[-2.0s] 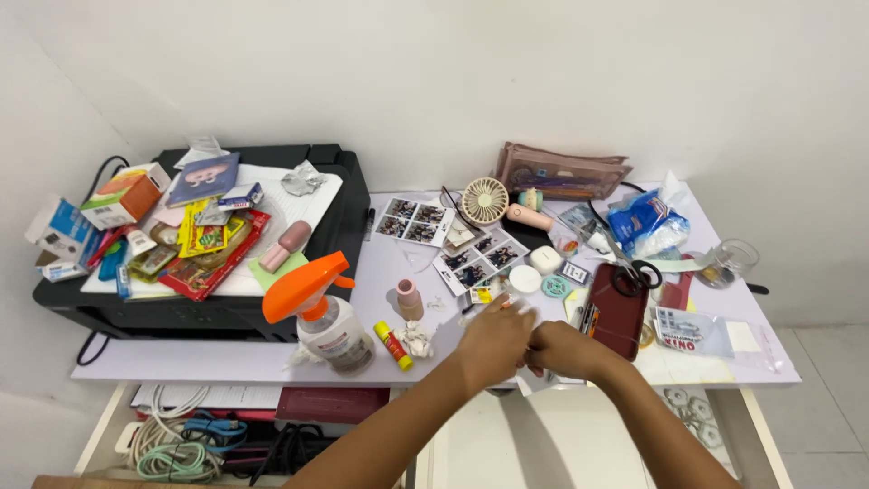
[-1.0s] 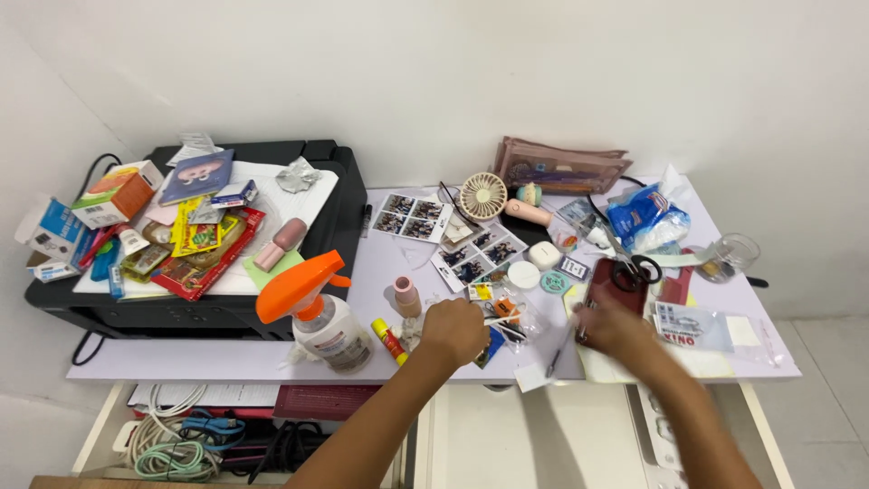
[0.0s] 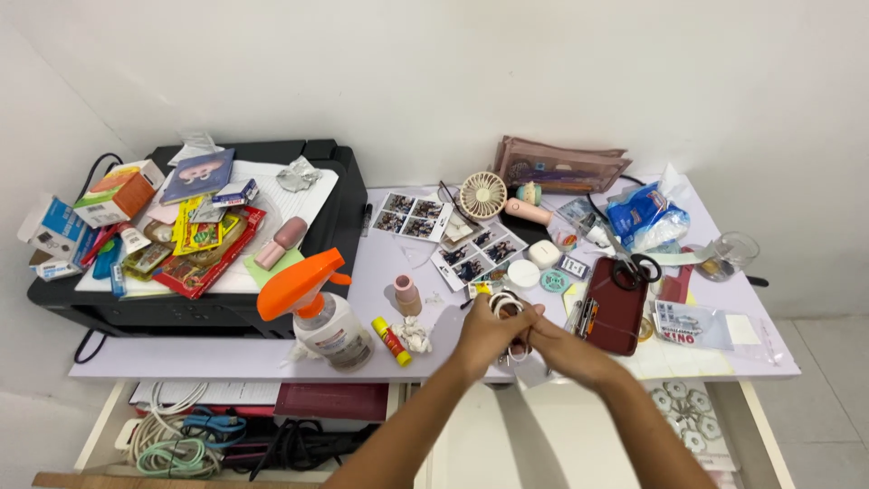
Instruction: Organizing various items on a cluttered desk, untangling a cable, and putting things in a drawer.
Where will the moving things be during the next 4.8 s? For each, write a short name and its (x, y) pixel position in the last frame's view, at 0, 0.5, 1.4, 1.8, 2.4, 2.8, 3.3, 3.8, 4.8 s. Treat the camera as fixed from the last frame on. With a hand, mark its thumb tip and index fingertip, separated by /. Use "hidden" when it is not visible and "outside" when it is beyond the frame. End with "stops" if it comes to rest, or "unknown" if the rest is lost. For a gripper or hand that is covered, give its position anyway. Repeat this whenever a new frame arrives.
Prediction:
coiled white cable: (509, 321) (523, 343) (518, 314) (522, 292) (505, 313) (537, 337) (540, 355) (494, 366) (320, 436)
left hand: (535, 308)/(506, 303) (551, 369)/(536, 349) (535, 366)/(534, 334) (521, 308)/(516, 300) (503, 312)/(492, 306) (515, 325)/(507, 319) (514, 329)/(509, 332) (484, 355)/(491, 356) (310, 431)/(315, 422)
right hand: (521, 326)/(508, 325) (525, 344)/(495, 318) (503, 325)/(498, 327) (520, 306)/(519, 296) (506, 338)/(504, 337) (520, 338)/(514, 332) (528, 347)/(519, 346) (492, 354)/(472, 354) (355, 442)/(331, 415)

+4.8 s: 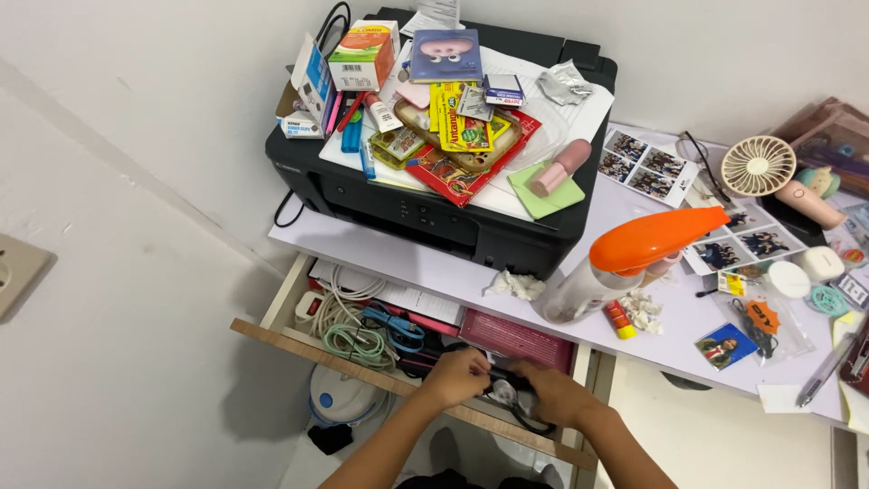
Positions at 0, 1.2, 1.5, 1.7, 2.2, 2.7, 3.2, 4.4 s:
wood-fronted drawer of cables: (424, 356) (404, 344) (410, 340) (416, 343) (423, 329) (429, 313) (438, 312) (392, 302)
left hand: (488, 377)/(487, 368) (485, 418)/(494, 338) (492, 406)/(493, 318) (493, 407)/(495, 321) (495, 385)/(500, 325) (499, 335)/(506, 321) (486, 330)/(501, 313) (461, 349)/(462, 334)
right hand: (540, 408)/(512, 369) (481, 416)/(506, 346) (492, 405)/(521, 337) (496, 409)/(521, 334) (498, 380)/(523, 328) (514, 347)/(518, 322) (511, 342)/(516, 316) (480, 352)/(475, 309)

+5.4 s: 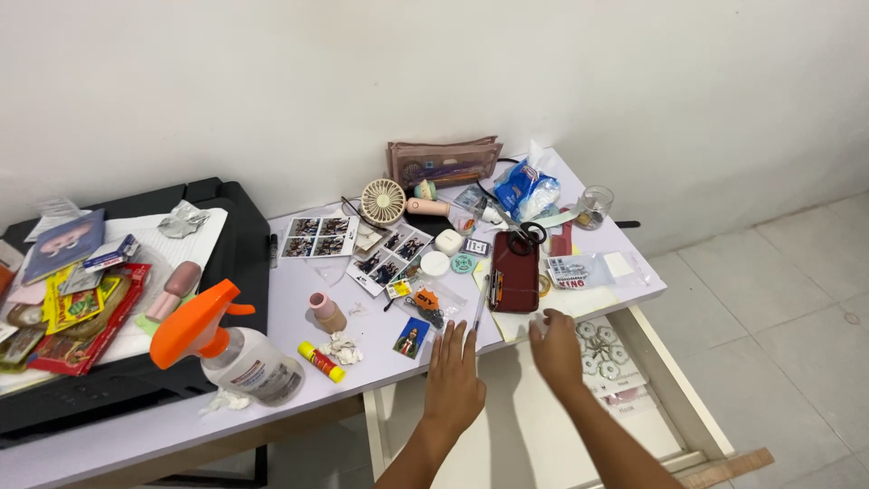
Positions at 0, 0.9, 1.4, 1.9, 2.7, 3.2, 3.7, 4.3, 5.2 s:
maroon phone case: (515, 272) (511, 250) (521, 230) (508, 285) (467, 432) (426, 428) (307, 390) (113, 329) (42, 366)
cream patterned phone case: (68, 307) (68, 307) (68, 307) (68, 307) (68, 307) (68, 307) (68, 307) (85, 313) (112, 323)
left hand: (472, 378)/(468, 332) (486, 345)/(485, 334) (489, 320)/(491, 319) (482, 275)/(485, 273) (453, 430)/(454, 422) (423, 431)/(423, 422) (345, 471)/(353, 462) (47, 341)/(73, 329) outside
right hand: (532, 320)/(544, 315) (531, 279)/(536, 263) (547, 233)/(544, 224) (508, 355)/(499, 354) (494, 452)/(491, 438) (417, 486)/(406, 476) (131, 385)/(118, 384) (183, 304)/(180, 296) (133, 330)/(125, 323)

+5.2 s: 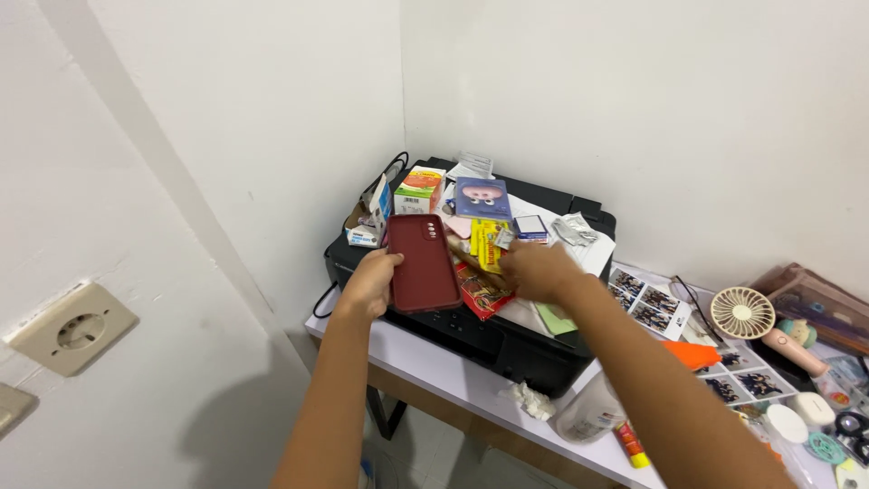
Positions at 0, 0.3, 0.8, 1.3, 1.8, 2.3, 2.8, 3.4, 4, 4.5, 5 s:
maroon phone case: (422, 264) (428, 280) (433, 281) (440, 287) (419, 277) (464, 235) (612, 149) outside outside outside outside
cream patterned phone case: (478, 265) (501, 229) (523, 221) (523, 234) (533, 204) (467, 218) (627, 230) outside outside outside outside
left hand: (398, 253)/(410, 251) (406, 269)/(415, 268) (410, 270)/(416, 268) (418, 276)/(428, 275) (402, 264)/(402, 261) (421, 218)/(440, 212) (580, 226)/(563, 203) outside outside outside outside
right hand: (519, 288)/(511, 278) (514, 220)/(525, 222) (565, 200)/(547, 204) (566, 221)/(549, 222) (561, 211)/(550, 212) (474, 293)/(465, 250) (673, 276)/(644, 281) outside outside outside outside

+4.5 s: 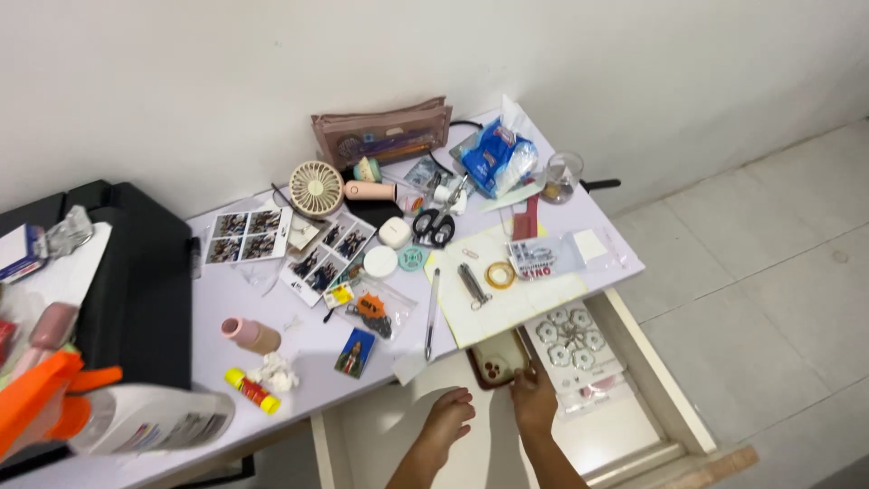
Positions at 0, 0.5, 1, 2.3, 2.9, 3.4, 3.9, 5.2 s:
maroon phone case: (482, 375) (489, 396) (554, 412) (597, 360) stops
cream patterned phone case: (500, 356) (491, 372) (555, 371) (592, 340) stops
white and yellow label sheet: (500, 283) (500, 283) (500, 283) (516, 295) (486, 282) (466, 274) (460, 350) (398, 302)
left hand: (470, 406)/(466, 391) (473, 375)/(467, 381) (540, 365)/(531, 361) (527, 386)/(536, 379) (495, 366)/(508, 364) (458, 345)/(497, 350) (430, 377)/(420, 347) (369, 355)/(371, 322)
right hand: (517, 371)/(530, 361) (518, 369)/(523, 374) (576, 386)/(569, 379) (537, 352)/(522, 328) (537, 298)/(516, 288) (536, 275)/(522, 265) (532, 316)/(508, 305) (323, 213)/(339, 207)

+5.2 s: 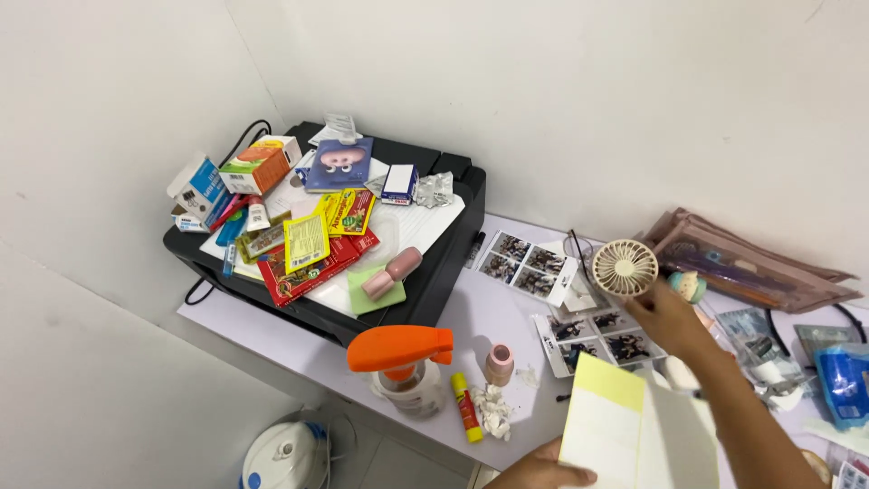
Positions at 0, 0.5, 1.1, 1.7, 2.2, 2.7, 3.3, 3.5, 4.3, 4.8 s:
white and yellow label sheet: (638, 435) (662, 427) (555, 458) (535, 372) (513, 297) (507, 316) (574, 381) (599, 398) (646, 390) (643, 408)
photo booth print: (597, 338) (597, 338) (597, 338) (597, 338) (597, 338) (611, 342) (670, 371) (669, 367) hidden hidden
left hand: (592, 471)/(597, 430) (609, 440)/(611, 392) (526, 457)/(519, 435) (508, 398)/(498, 378) (489, 337)/(480, 309) (480, 352)/(472, 325) (539, 397)/(534, 377) (558, 407)/(549, 381) (583, 439)/(583, 421) (531, 458)/(542, 435)
right hand: (622, 299)/(633, 299) (711, 378)/(694, 370) outside (635, 452)/(629, 434) (664, 431)/(670, 412) (655, 348)/(652, 355) (721, 401)/(703, 403) (707, 390)/(669, 409) (698, 388)/(682, 393) (659, 345)/(702, 308)

